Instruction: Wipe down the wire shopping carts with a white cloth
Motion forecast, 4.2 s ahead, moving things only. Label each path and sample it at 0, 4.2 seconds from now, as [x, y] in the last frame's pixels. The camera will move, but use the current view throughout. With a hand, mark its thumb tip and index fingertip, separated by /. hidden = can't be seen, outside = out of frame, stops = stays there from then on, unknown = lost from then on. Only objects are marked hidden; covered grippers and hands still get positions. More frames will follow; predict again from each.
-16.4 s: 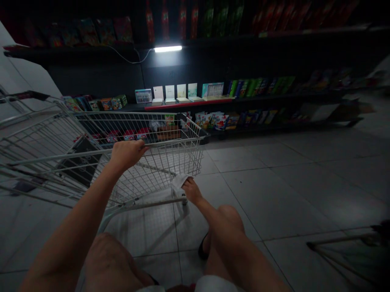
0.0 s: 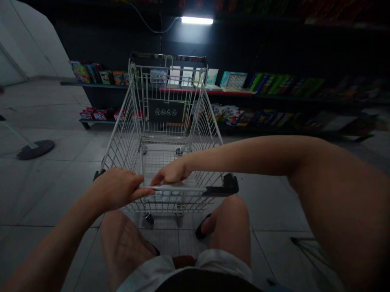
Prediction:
wire shopping cart: [166, 142] [159, 137]
left hand: [153, 191]/[133, 191] [171, 202]/[154, 198]

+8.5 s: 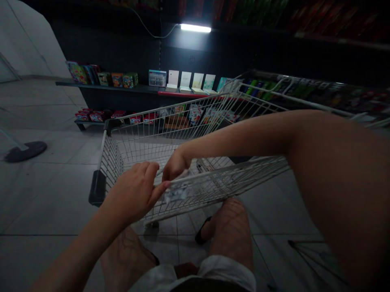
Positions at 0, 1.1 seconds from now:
wire shopping cart: [195, 154] [203, 152]
white cloth: [175, 191] [182, 168]
left hand: [171, 182]/[158, 175] [143, 170]/[140, 172]
right hand: [156, 135]/[173, 153] [188, 185]/[175, 184]

